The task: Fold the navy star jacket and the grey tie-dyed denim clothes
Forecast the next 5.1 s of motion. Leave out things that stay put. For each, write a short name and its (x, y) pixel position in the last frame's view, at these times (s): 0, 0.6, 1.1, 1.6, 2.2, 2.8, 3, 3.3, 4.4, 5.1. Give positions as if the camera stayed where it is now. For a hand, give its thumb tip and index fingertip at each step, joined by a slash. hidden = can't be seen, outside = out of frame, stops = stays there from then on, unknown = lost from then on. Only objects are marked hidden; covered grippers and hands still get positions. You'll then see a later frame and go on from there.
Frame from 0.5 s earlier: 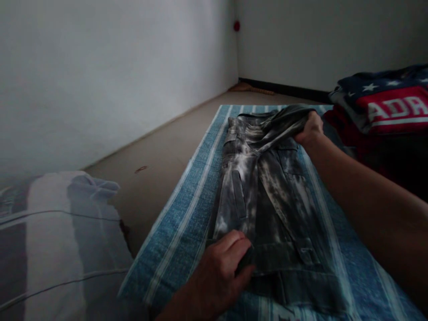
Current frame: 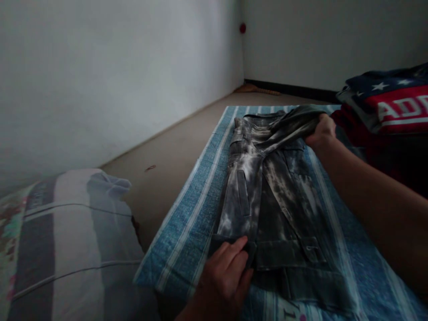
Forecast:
grey tie-dyed denim jacket: (280, 192) (273, 192) (275, 192) (273, 187) (271, 186) (271, 189) stops
left hand: (246, 267)/(253, 261) (244, 278)/(249, 264) (220, 239)/(223, 229) (204, 264)/(212, 251) (207, 267)/(207, 281) (203, 275)/(202, 292) (208, 275)/(210, 285) (219, 284)/(220, 270) (226, 241)/(224, 219) (242, 228)/(237, 209)
right hand: (318, 119)/(313, 115) (305, 148)/(301, 148) (286, 161)/(285, 163) unknown

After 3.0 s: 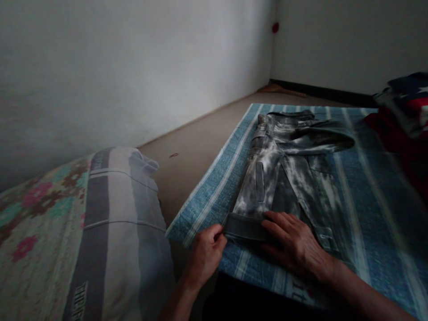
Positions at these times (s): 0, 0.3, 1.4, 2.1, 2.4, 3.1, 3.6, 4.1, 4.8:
left hand: (225, 237)/(226, 245) (235, 244)/(235, 236) (245, 211)/(244, 194) (258, 205)/(255, 191) (264, 195)/(253, 177) (265, 255)/(263, 212) (240, 214)/(248, 201) (252, 231)/(258, 213) (258, 232)/(263, 213)
right hand: (265, 243)/(262, 228) (266, 243)/(262, 233) (268, 247)/(261, 245) (264, 245)/(261, 244) (263, 242)/(260, 242) (267, 182)/(270, 181) (256, 173)/(246, 181) (263, 163)/(250, 165) (274, 156)/(252, 167)

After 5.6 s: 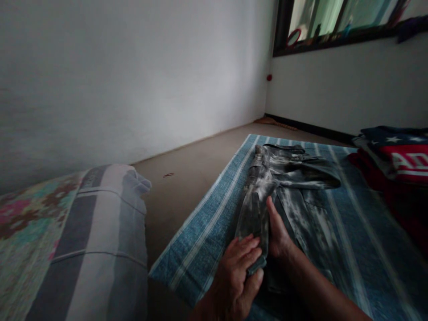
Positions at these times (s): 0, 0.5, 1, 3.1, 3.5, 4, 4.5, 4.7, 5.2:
grey tie-dyed denim jacket: (286, 209) (286, 207) (288, 206) (285, 201) (284, 194) (281, 190) (282, 189) (284, 192) (283, 192)
left hand: (258, 275)/(263, 252) (264, 283)/(267, 258) (263, 276)/(266, 255) (268, 207)/(258, 191) (266, 164)/(262, 161) (272, 171)/(263, 165) (274, 170)/(261, 163) unknown
right hand: (265, 202)/(245, 207) (275, 179)/(253, 183) (272, 172)/(261, 175) unknown

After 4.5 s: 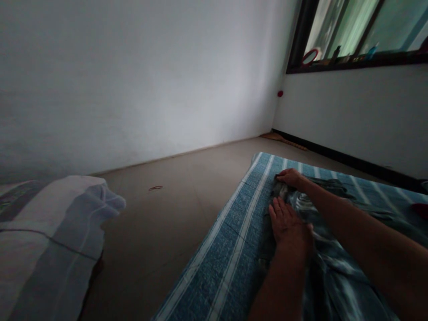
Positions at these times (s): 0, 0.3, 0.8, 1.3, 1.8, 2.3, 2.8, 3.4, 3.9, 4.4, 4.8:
grey tie-dyed denim jacket: (324, 257) (325, 260) (330, 268) (336, 271) (337, 267) (339, 267) (340, 270) (336, 266) (331, 262) (321, 260) (318, 259)
right hand: (275, 179)/(277, 179) (277, 174)/(281, 177) (344, 212)/(363, 223) (374, 224)/(390, 226) (300, 202)/(300, 198) (331, 211)/(344, 222) (355, 214)/(368, 221) (293, 196)/(285, 190) (280, 184)/(276, 180) (273, 186)/(273, 181) (278, 183)/(275, 180)

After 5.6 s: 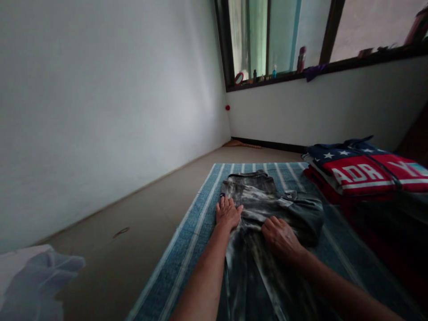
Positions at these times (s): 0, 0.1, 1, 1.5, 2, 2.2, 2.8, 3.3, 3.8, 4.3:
grey tie-dyed denim jacket: (261, 243) (261, 241) (264, 241) (264, 240) (263, 243) (263, 243) (261, 243) (254, 235) (252, 234) (257, 235)
left hand: (241, 204)/(231, 198) (241, 204)/(230, 198) (242, 205)/(232, 199) (242, 205)/(232, 199) (236, 203)/(233, 202) (238, 224)/(234, 216) (239, 225)/(230, 213) (217, 217)/(218, 221) (218, 217)/(218, 215) (237, 203)/(231, 198)
right hand: (266, 231)/(265, 237) (267, 236)/(266, 243) (252, 239)/(250, 244) (247, 240)/(245, 238) (249, 242)/(244, 237) (249, 242)/(244, 236) (249, 243)/(244, 237) (249, 246)/(247, 237) (250, 245)/(248, 237) (249, 240)/(242, 235)

